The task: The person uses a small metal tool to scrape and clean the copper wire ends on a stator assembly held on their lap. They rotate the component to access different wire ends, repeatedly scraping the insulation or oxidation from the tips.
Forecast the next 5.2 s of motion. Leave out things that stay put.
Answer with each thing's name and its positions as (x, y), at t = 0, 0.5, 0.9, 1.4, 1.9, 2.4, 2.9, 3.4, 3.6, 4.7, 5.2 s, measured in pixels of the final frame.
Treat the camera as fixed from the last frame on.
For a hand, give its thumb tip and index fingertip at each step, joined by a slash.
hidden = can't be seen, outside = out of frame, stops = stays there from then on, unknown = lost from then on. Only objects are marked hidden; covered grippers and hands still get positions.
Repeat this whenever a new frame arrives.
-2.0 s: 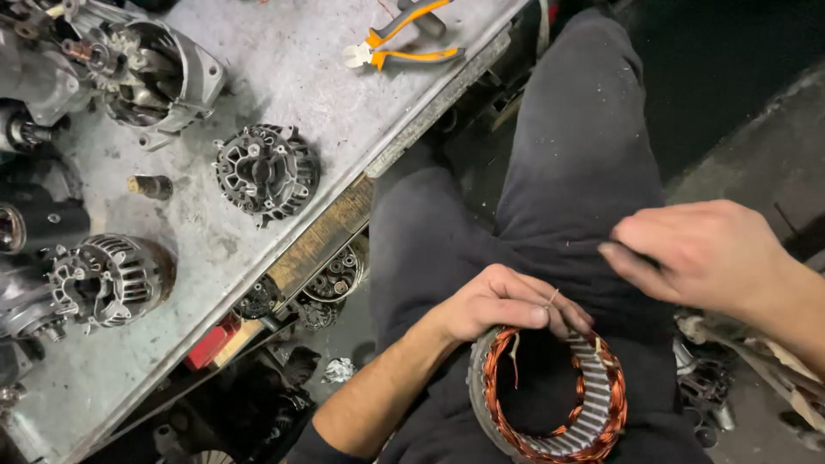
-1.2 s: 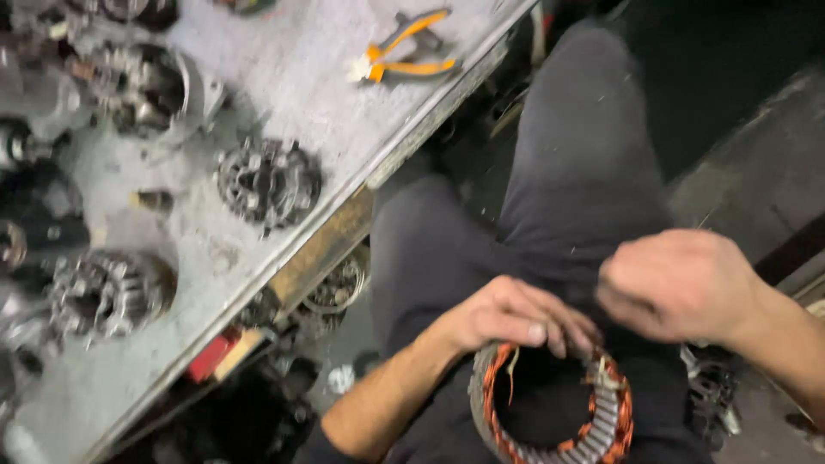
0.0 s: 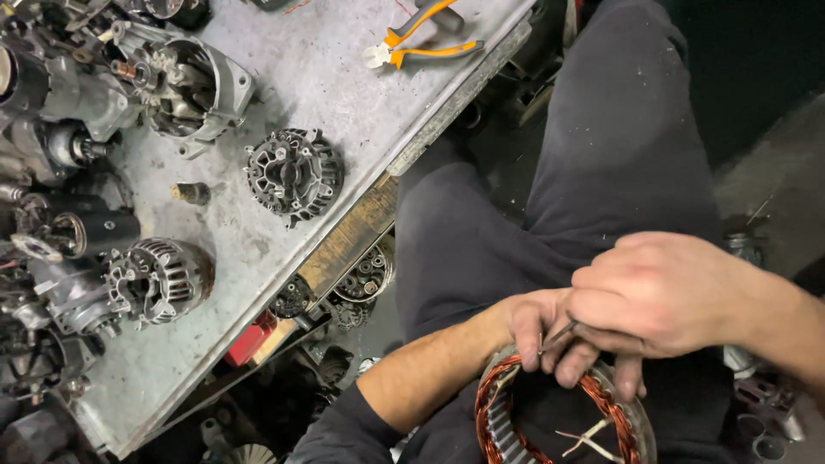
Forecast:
ring-shaped stator with copper windings: (565, 419) (560, 420) (563, 414) (561, 415) (571, 409) (563, 412) (551, 409) (557, 415) (559, 410) (549, 391) (527, 394)
small metal scraper with dark handle: (559, 334) (564, 289) hidden hidden hidden hidden hidden hidden hidden (594, 295) (577, 305)
left hand: (519, 355)/(534, 362) (526, 370)/(537, 373) (525, 373)/(533, 378) (536, 361)/(539, 355) (565, 359)/(564, 345) (556, 359)/(538, 350) (550, 363)/(534, 350) (552, 366)/(531, 360) (553, 372)/(533, 367) (507, 342)/(509, 330) (483, 332)/(505, 310)
right hand: (582, 338)/(594, 318) (579, 291)/(611, 277) (585, 346)/(580, 317) (591, 350)/(616, 325) (604, 354)/(618, 324) (600, 332)/(627, 313) (606, 329)/(635, 318) (590, 326)/(622, 310) (604, 345)/(626, 324) (601, 314)/(585, 297) (689, 399)/(663, 350)

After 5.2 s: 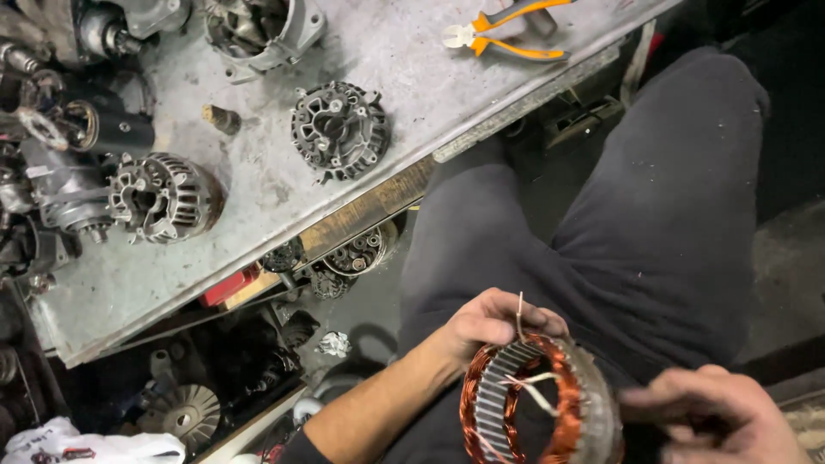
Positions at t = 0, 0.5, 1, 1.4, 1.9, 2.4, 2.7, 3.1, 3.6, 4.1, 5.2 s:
ring-shaped stator with copper windings: (539, 406) (528, 412) (569, 405) (562, 416) (549, 370) (679, 232) (677, 211) (693, 169) (687, 178) (703, 177) (684, 157)
small metal scraper with dark handle: (602, 330) (588, 337) (630, 299) hidden hidden hidden hidden outside (788, 204) outside outside
left hand: (505, 334)/(534, 318) (505, 353)/(521, 355) (539, 344)/(563, 318) (497, 393)/(544, 341) (540, 296)/(533, 313) (732, 127)/(715, 155) (772, 109)/(731, 139) (733, 113)/(740, 85) (711, 115)/(713, 93) (739, 181)/(746, 146) (759, 287)/(807, 200)
right hand: (673, 445)/(658, 393) (569, 353)/(568, 332) (613, 319)/(599, 314) (603, 386)/(583, 370) (636, 374)/(618, 348) (673, 310)/(788, 218) (655, 275)/(756, 204) (772, 209)/(820, 159) (725, 195)/(753, 164) (791, 179)/(792, 165) (819, 132)/(785, 125)

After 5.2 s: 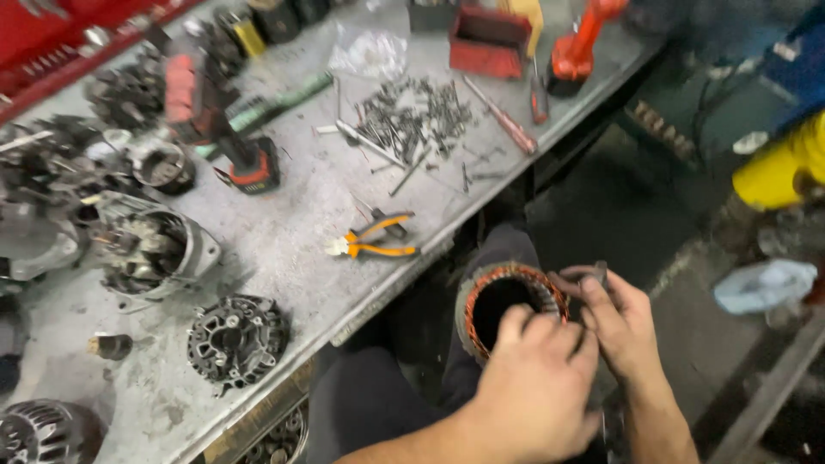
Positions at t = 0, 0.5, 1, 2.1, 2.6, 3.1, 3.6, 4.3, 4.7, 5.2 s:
ring-shaped stator with copper windings: (513, 313) (512, 312) (515, 317) (516, 327) (515, 327) (530, 332) (537, 356) (530, 349) stops
small metal scraper with dark handle: (602, 278) (597, 263) (605, 306) (598, 329) (606, 331) (599, 278) (614, 316) (603, 285) (574, 270) hidden
left hand: (594, 417)/(590, 340) (495, 371)/(497, 344) (504, 381)/(499, 351) (514, 378)/(520, 367) (518, 388)/(543, 374) (523, 320)/(530, 288) (557, 324)/(560, 305) (561, 305)/(563, 302) (560, 318)/(560, 304) (557, 324)/(560, 311)
right hand: (586, 279)/(569, 273) (577, 265)/(563, 263) (571, 315)/(569, 280) (577, 352)/(574, 295) (583, 366)/(580, 324) (579, 294)/(568, 265) (619, 321)/(596, 326) (587, 291)/(584, 284) (578, 289)/(578, 283) (593, 313)/(627, 317)

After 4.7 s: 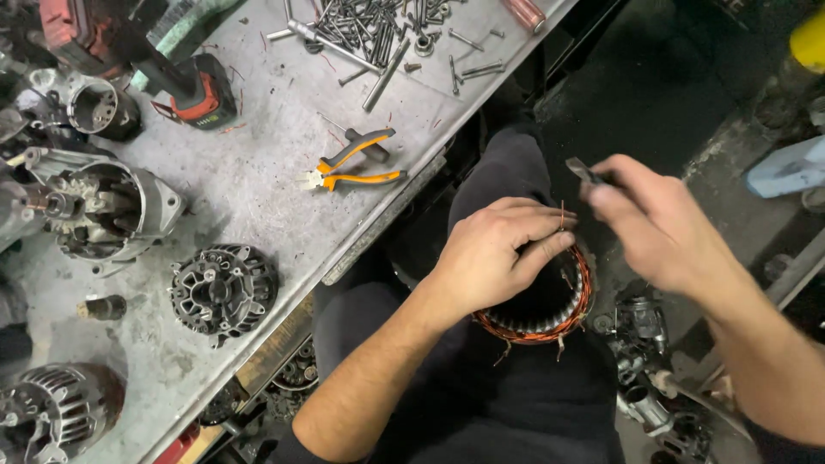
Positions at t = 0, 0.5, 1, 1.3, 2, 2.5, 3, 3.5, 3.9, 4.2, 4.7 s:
ring-shaped stator with copper windings: (532, 286) (531, 283) (538, 296) (539, 291) (541, 285) (537, 290) (535, 293) (528, 295) (553, 299) (566, 300) (566, 300)
small metal scraper with dark handle: (590, 177) hidden hidden hidden hidden (591, 204) (586, 230) (582, 225) (580, 222) (577, 219) hidden
left hand: (569, 241)/(570, 223) (565, 248)/(569, 232) (569, 262)/(577, 244) (570, 255)/(575, 237) (568, 253)/(576, 237) (553, 249)/(561, 215) (564, 246)/(570, 231) (551, 239)/(551, 231) (541, 243)/(538, 229) (563, 242)/(564, 228) (558, 251)/(558, 233)
right hand: (593, 201)/(594, 193) (610, 227)/(653, 230) (635, 193)/(680, 209) (600, 239)/(637, 238) (592, 242)/(635, 238) (597, 228)/(622, 230) (597, 233)/(596, 213) (628, 225)/(672, 237) (617, 236)/(659, 243) (589, 241)/(637, 239) (604, 244)/(650, 249)

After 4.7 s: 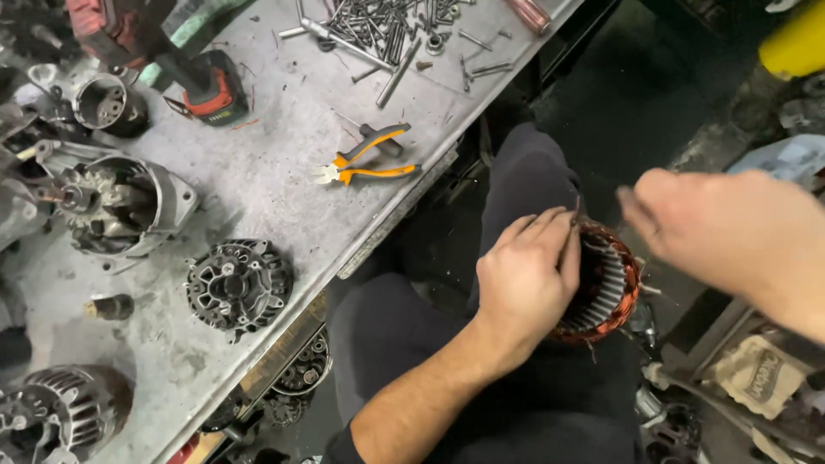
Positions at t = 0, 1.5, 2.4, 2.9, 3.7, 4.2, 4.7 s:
ring-shaped stator with copper windings: (585, 282) (613, 303) (572, 305) (597, 321) (553, 266) stops
left hand: (577, 234)/(575, 216) (616, 267)/(613, 239) (586, 254)/(593, 230) (612, 284)/(619, 258) (608, 274)/(601, 251) (600, 274)/(596, 249) (601, 273)/(594, 248)
right hand: (617, 228)/(663, 231) (663, 221)/(709, 227) (598, 236)/(581, 252) (711, 256)/(717, 242) (626, 244)/(660, 258) (626, 271)/(670, 288) (628, 257)/(673, 279)

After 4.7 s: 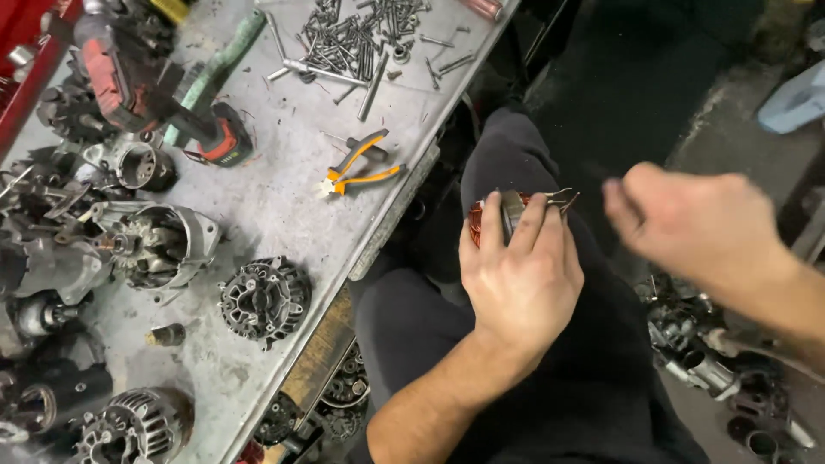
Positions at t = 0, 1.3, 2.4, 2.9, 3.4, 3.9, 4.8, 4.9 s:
ring-shaped stator with copper windings: (516, 232) (517, 234) (535, 255) (546, 250) (562, 249) (566, 253) (557, 262) (559, 260)
small metal scraper with dark handle: hidden hidden (610, 251) (627, 211) (646, 165) (614, 109) hidden hidden
left hand: (562, 227)/(553, 206) (564, 227)/(553, 203) (539, 220)/(539, 201) (537, 197)/(547, 176) (577, 207)/(574, 212) (590, 206)/(580, 224) (626, 264)/(611, 264) (627, 267)/(616, 260)
right hand: (601, 212)/(649, 226) (591, 208)/(630, 220) (572, 310)/(582, 242) (607, 292)/(587, 209) (598, 194)/(646, 175) (609, 173)/(617, 150) (667, 234)/(716, 241) (654, 259)/(702, 272)

